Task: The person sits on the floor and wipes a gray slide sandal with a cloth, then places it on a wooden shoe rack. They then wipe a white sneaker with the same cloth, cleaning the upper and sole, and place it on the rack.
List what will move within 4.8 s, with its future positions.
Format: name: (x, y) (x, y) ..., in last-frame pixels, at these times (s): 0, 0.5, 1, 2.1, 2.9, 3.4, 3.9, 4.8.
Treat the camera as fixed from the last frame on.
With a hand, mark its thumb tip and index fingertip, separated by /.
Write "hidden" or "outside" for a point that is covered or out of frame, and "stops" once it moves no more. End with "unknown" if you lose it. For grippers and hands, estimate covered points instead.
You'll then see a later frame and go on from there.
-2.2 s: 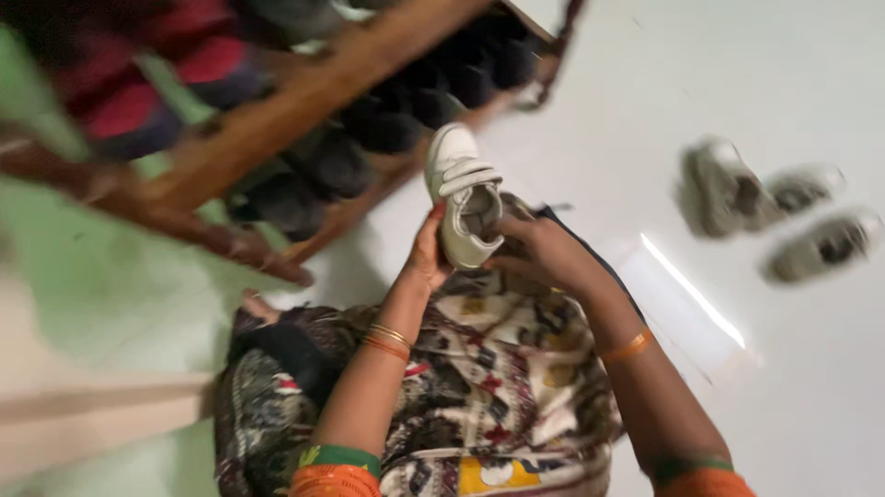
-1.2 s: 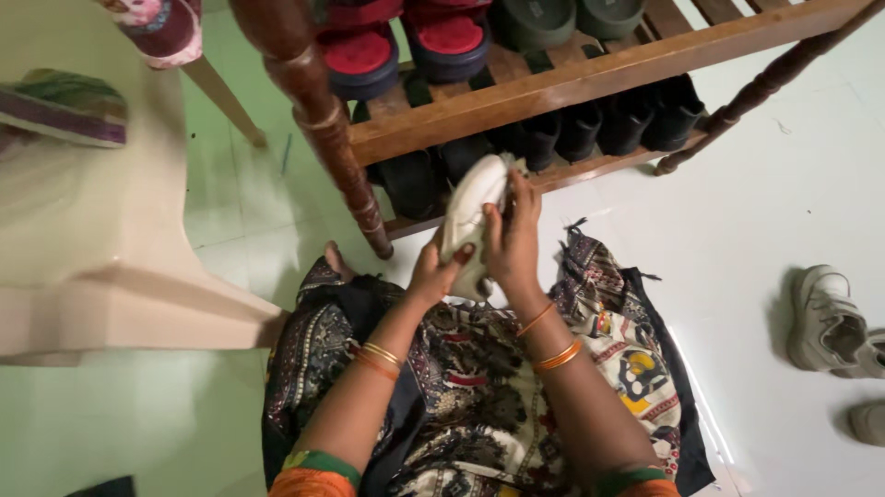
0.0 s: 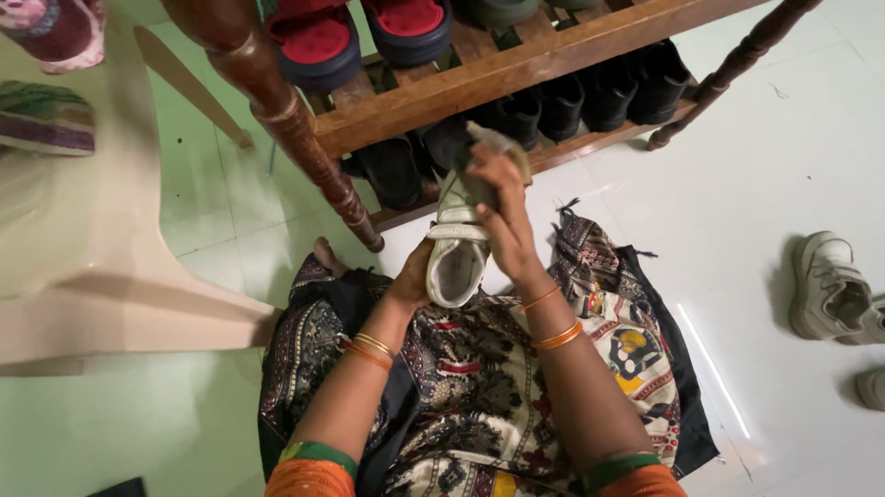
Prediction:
white velcro sneaker: (458, 237) (433, 205) (435, 199) (482, 250) (433, 194) (433, 199) (442, 191) (475, 262)
gray-brown wiping cloth: (495, 159) (472, 221) (470, 229) (498, 175) (502, 210) (481, 219) (472, 225) (477, 202)
left hand: (433, 229)/(473, 229) (403, 211)/(441, 204) (405, 214)/(432, 200) (486, 253)/(465, 216) (396, 205)/(432, 191) (450, 234)/(391, 179) (438, 230)/(428, 171) (459, 242)/(470, 216)
right hand: (489, 204)/(485, 166) (475, 217)/(472, 204) (466, 233)/(472, 192) (497, 189)/(504, 158) (509, 208)/(511, 173) (471, 219)/(481, 193) (465, 234)/(475, 205) (478, 206)/(469, 183)

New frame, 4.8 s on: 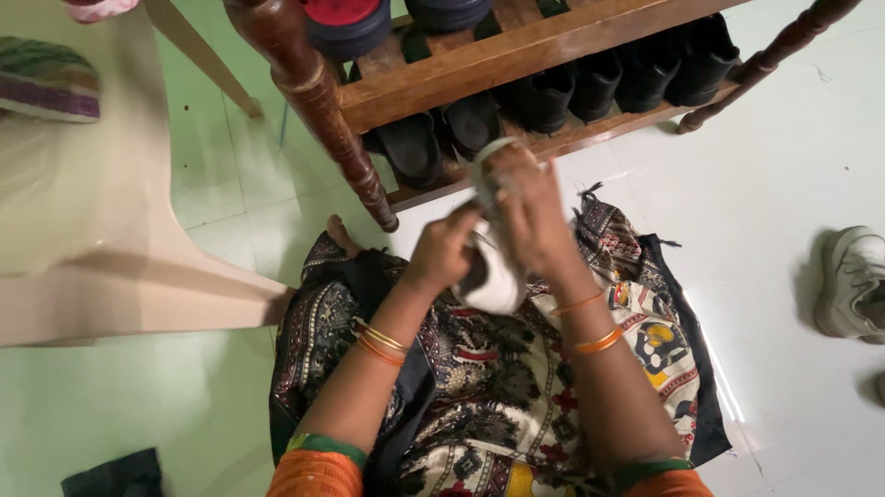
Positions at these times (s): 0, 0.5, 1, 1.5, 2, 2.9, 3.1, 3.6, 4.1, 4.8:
white velcro sneaker: (492, 248) (463, 173) (478, 209) (469, 174) (502, 162) (479, 174) (481, 177) (494, 211) (518, 220) (505, 199)
gray-brown wiping cloth: (501, 186) (474, 194) (567, 151) (524, 217) (530, 245) (531, 236) (540, 229) (513, 145) (564, 148) (565, 208)
left hand: (477, 227)/(491, 200) (449, 176)/(443, 141) (477, 208)/(490, 184) (463, 183)/(466, 158) (475, 186)/(446, 137) (461, 195)/(474, 170) (467, 194)/(478, 175) (505, 198)/(504, 175) (515, 231)/(514, 188) (459, 198)/(482, 169)
right hand: (502, 191)/(492, 165) (523, 207)/(491, 198) (563, 159)/(551, 148) (543, 179)/(530, 165) (544, 186)/(520, 173) (539, 191)/(540, 182) (542, 189)/(549, 188) (509, 203)/(498, 153) (543, 185)/(551, 149) (589, 195)/(564, 197)

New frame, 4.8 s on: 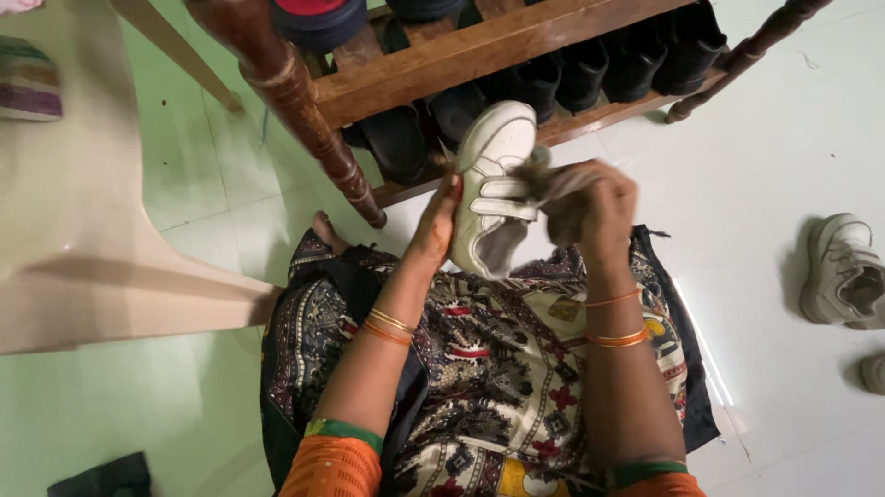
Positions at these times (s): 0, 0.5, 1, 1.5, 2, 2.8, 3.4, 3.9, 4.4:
white velcro sneaker: (495, 189) (516, 223) (444, 158) (466, 173) (485, 145) (550, 195) (451, 139) (478, 166) (459, 163)
gray-brown wiping cloth: (557, 196) (594, 159) (510, 207) (521, 218) (499, 179) (606, 157) (557, 196) (521, 224) (555, 178)
left hand: (448, 189)/(471, 159) (467, 189)/(512, 193) (409, 168)/(417, 152) (431, 190)/(463, 166) (492, 198)/(470, 151) (531, 237)/(528, 172) (428, 170)/(441, 145) (437, 169)/(468, 164) (424, 168)/(462, 156)
right hand: (581, 182)/(556, 185) (606, 143)/(582, 119) (502, 196)/(501, 159) (511, 203)/(509, 196) (507, 179)/(493, 147) (610, 146)/(602, 118) (451, 230)/(435, 207) (518, 179)/(509, 159) (566, 165)/(561, 139)

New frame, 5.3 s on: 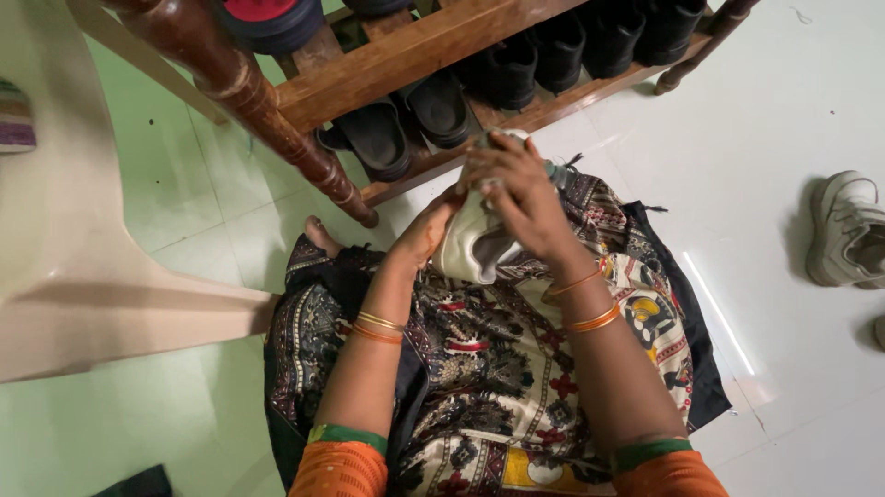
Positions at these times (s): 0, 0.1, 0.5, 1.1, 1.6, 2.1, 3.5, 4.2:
white velcro sneaker: (480, 221) (481, 222) (468, 161) (475, 150) (464, 160) (463, 157) (516, 213) (455, 176)
gray-brown wiping cloth: (509, 166) (501, 156) (512, 238) (521, 170) (500, 177) (509, 173) (557, 153) (585, 167)
left hand: (460, 193)/(484, 189) (458, 190)/(483, 188) (433, 182)/(451, 156) (478, 193)/(464, 175) (447, 188)/(454, 182) (454, 190)/(443, 180) (470, 212)/(485, 192) (420, 173)/(422, 156)
right hand: (498, 176)/(485, 171) (500, 175)/(486, 166) (487, 210)/(488, 160) (513, 188)/(517, 142) (491, 197)/(501, 148) (500, 189)/(508, 145) (561, 130)/(545, 109) (647, 137)/(607, 113)

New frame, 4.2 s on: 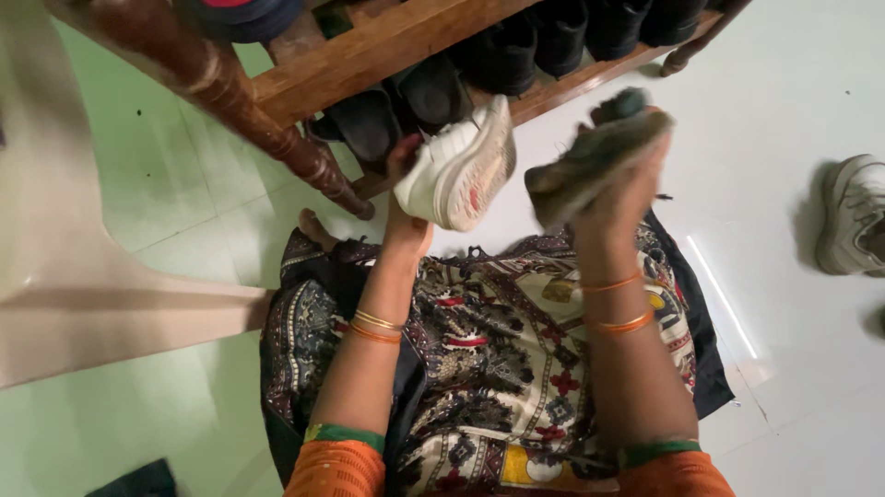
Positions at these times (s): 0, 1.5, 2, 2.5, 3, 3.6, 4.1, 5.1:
white velcro sneaker: (459, 166) (461, 160) (439, 141) (468, 154) (478, 195) (491, 164) (471, 145) (474, 161)
gray-brown wiping cloth: (595, 159) (581, 138) (434, 182) (504, 197) (511, 195) (573, 209) (485, 188) (497, 140)
left hand: (423, 162)/(425, 145) (457, 178)/(469, 168) (421, 166)/(465, 153) (451, 181)/(431, 145) (473, 193)/(462, 165) (474, 215)/(468, 143) (466, 187)/(453, 159) (493, 195)/(447, 136)
right hand: (661, 127)/(619, 102) (616, 132)/(575, 134) (435, 219)/(410, 180) (528, 163)/(525, 150) (502, 215)/(522, 167) (561, 187)/(551, 180) (523, 160)/(529, 142) (512, 180)/(505, 131)

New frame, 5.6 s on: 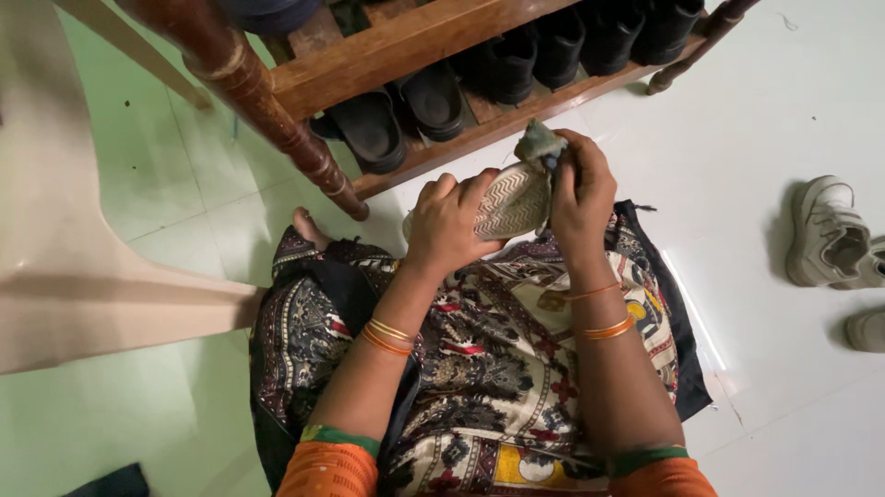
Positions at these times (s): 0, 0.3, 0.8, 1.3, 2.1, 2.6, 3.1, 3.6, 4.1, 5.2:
white velcro sneaker: (506, 202) (497, 155) (484, 199) (437, 134) (439, 170) (410, 167) (472, 168) (438, 140) (454, 160) (425, 157)
gray-brown wiping cloth: (542, 146) (450, 168) (511, 125) (443, 185) (512, 164) (531, 160) (550, 157) (460, 159) (532, 164) (490, 229)
left hand: (507, 236)/(489, 171) (488, 204)/(467, 164) (463, 202)/(478, 171) (438, 192)/(454, 176) (387, 162)/(440, 142) (363, 170)/(403, 144) (433, 189)/(412, 125) (423, 177)/(398, 143) (389, 170)/(425, 154) (374, 178)/(400, 150)
right hand: (559, 161)/(551, 133) (472, 201)/(462, 175) (529, 163)/(524, 136) (438, 234)/(434, 223) (532, 147)/(523, 150) (437, 209)/(448, 166) (545, 151)/(547, 142) (451, 205)/(450, 167) (548, 149)/(520, 135) (490, 177)/(484, 173)

